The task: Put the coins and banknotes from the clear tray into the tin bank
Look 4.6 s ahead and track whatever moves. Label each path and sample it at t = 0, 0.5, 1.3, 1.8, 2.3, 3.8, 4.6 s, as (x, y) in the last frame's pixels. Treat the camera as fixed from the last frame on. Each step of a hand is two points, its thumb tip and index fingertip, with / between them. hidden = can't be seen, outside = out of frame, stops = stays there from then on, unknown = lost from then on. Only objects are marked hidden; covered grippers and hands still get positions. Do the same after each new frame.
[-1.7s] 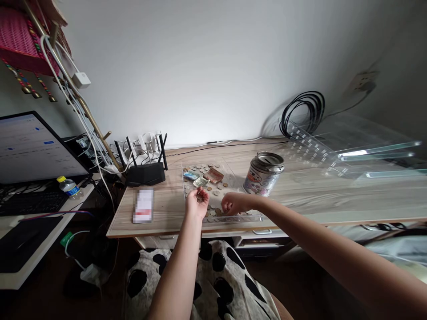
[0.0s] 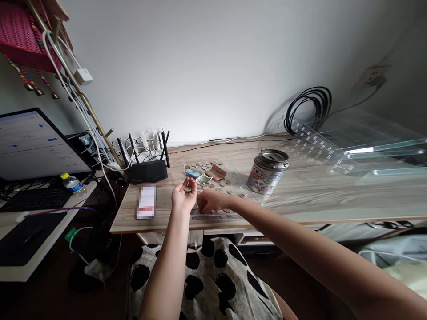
handful of coins: (187, 188) (186, 190) (190, 195) (207, 189) (205, 195) (210, 195) (208, 199)
left hand: (184, 183)/(186, 178) (183, 184)/(185, 179) (189, 186)/(191, 183) (209, 182)/(209, 180) (207, 185)/(207, 188) (214, 186)/(215, 187) (214, 190)/(213, 185)
right hand: (206, 212)/(200, 212) (204, 213)/(199, 211) (205, 198)/(205, 196) (213, 180)/(211, 182) (275, 154)/(275, 154) (209, 188)/(208, 189) (231, 176)/(230, 179)

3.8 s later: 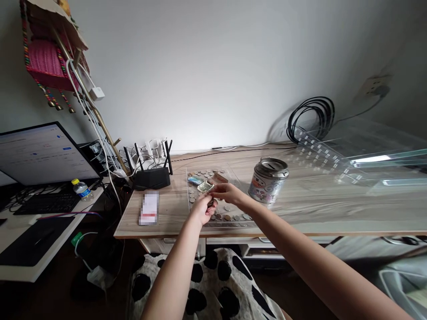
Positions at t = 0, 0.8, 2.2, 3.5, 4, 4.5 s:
left hand: (214, 194)/(214, 195) (214, 197)/(213, 193) (212, 199)/(213, 195) (207, 193)/(212, 194) stops
right hand: (208, 195)/(209, 197) (230, 184)/(230, 186) (266, 162)/(267, 165) (242, 175)/(241, 173) (267, 163)/(267, 164) (252, 168)/(251, 162)

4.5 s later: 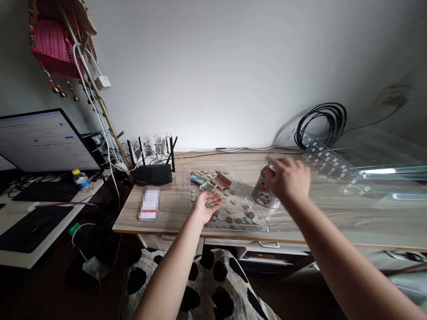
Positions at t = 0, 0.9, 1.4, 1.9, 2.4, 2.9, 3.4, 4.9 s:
folded reddish-brown banknote: (222, 180) (222, 180) (226, 183) (231, 185) (235, 188) stops
folded blue banknote: (197, 180) (197, 180) (197, 180) (208, 193) (225, 213) (233, 208) (235, 194) (235, 194)
folded green banknote: (207, 186) (207, 186) (207, 186) (209, 191) (221, 196) (235, 202) (253, 209) (253, 209)
left hand: (208, 190)/(216, 192) (221, 199)/(226, 204) (229, 206)/(232, 212) unknown

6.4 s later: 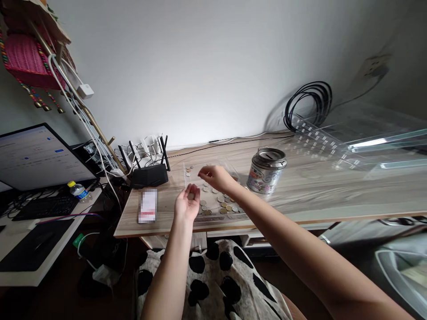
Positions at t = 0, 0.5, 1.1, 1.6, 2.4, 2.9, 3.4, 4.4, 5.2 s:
handful of coins: (191, 196) (177, 209) (177, 214) (185, 208) (207, 202) (207, 204) (205, 202) (205, 202) (200, 195)
left hand: (185, 190)/(189, 186) (174, 198)/(173, 200) (175, 204)/(174, 205) (182, 200)/(183, 198) (209, 192)/(209, 191) (212, 190)/(214, 195) (208, 192)/(210, 191) (206, 191)/(209, 193) (201, 189)/(200, 190)
right hand: (198, 182)/(198, 183) (199, 216)/(197, 213) (197, 217)/(193, 217) (196, 197)/(198, 199) (272, 152)/(273, 153) (211, 191)/(210, 196) unknown

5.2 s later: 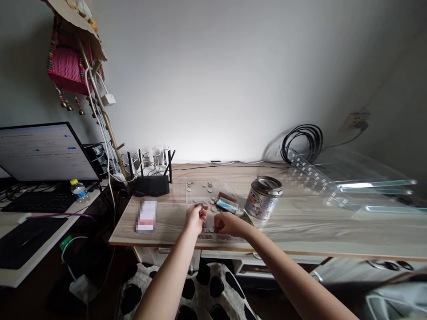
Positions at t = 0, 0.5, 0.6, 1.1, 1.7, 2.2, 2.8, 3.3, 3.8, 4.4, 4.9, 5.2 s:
handful of coins: (201, 211) (202, 209) (203, 210) (205, 213) (206, 214) (207, 218) (206, 217) (206, 216) (206, 215) hidden hidden hidden
left hand: (202, 205)/(202, 206) (205, 203)/(203, 206) (205, 203)/(204, 206) (210, 206)/(210, 209) (209, 208)/(210, 208) (208, 206)/(214, 211) (208, 208)/(210, 206) (206, 208)/(210, 207) (201, 204)/(208, 206) (205, 204)/(212, 206) (191, 203)/(196, 201) (200, 209)/(206, 206)
right hand: (220, 231)/(217, 230) (262, 176)/(266, 179) (265, 178)/(269, 180) (212, 207)/(209, 207) (262, 182)/(262, 179) (226, 195)/(227, 197) (241, 191)/(237, 190) (257, 183)/(257, 182) (237, 193)/(235, 191) (269, 182)/(270, 182) (218, 218)/(213, 214) (203, 225)/(200, 221)

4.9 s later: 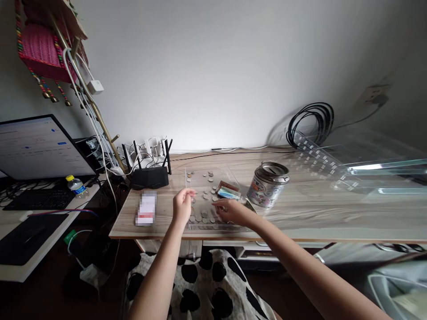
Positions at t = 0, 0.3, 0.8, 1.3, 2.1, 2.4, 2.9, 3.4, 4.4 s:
few silver coins: hidden hidden hidden hidden hidden hidden (214, 213) (216, 216) (182, 202)
left hand: (190, 197)/(196, 195) (200, 201)/(206, 198) (201, 203)/(206, 201) (203, 204)/(207, 201) (219, 224)/(220, 218) (218, 224)/(221, 218) (212, 213)/(217, 213) (215, 225)/(219, 223) (181, 195)/(183, 191)
right hand: (220, 210)/(214, 206) (204, 218)/(201, 214) (212, 222)/(210, 227) (221, 218)/(217, 221) (234, 222)/(232, 220) (235, 223)/(232, 222) (226, 223)/(221, 221) (235, 226)/(227, 226) (203, 223)/(200, 218)

